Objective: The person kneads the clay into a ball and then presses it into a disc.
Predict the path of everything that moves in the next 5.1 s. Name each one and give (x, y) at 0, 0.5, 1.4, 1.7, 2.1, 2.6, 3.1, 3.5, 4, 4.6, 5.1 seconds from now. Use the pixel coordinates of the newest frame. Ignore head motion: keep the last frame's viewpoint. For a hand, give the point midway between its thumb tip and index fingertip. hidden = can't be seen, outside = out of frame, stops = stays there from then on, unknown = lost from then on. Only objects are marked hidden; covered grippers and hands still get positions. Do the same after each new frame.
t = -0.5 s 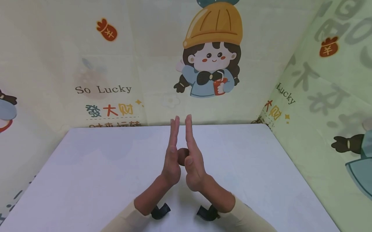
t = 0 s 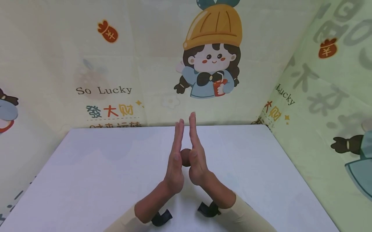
brown clay ball: (186, 157) (181, 157) (171, 155) (176, 154) (183, 152) (182, 158) (171, 159) (170, 156) (178, 157) (190, 158) (182, 156)
left hand: (178, 138) (170, 133) (155, 123) (165, 126) (176, 132) (174, 138) (155, 128) (155, 124) (170, 130) (182, 142) (173, 138)

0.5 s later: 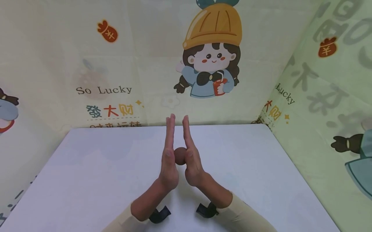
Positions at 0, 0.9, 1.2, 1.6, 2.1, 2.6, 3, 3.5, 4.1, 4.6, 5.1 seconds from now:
brown clay ball: (181, 156) (171, 155) (176, 153) (183, 152) (182, 157) (170, 158) (170, 156) (178, 156) (190, 157) (182, 155) (169, 155)
left hand: (170, 133) (155, 123) (165, 125) (176, 131) (174, 138) (155, 128) (155, 124) (170, 130) (182, 142) (172, 137) (155, 127)

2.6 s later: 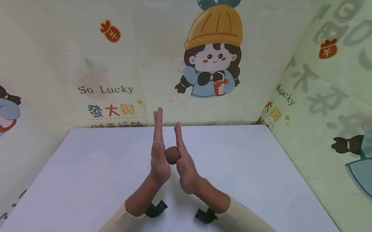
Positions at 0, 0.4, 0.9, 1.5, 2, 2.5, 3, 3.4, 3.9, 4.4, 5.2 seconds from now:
brown clay ball: (172, 155) (171, 153) (180, 154) (191, 155) (183, 152) (171, 152) (174, 152) (180, 152) (189, 154) (183, 153) (171, 152)
left hand: (157, 125) (157, 122) (171, 128) (184, 140) (174, 135) (157, 125) (164, 124) (173, 129) (181, 137) (174, 134) (158, 123)
right hand: (178, 143) (177, 145) (185, 140) (198, 127) (190, 129) (178, 139) (179, 141) (185, 138) (195, 131) (192, 133) (177, 144)

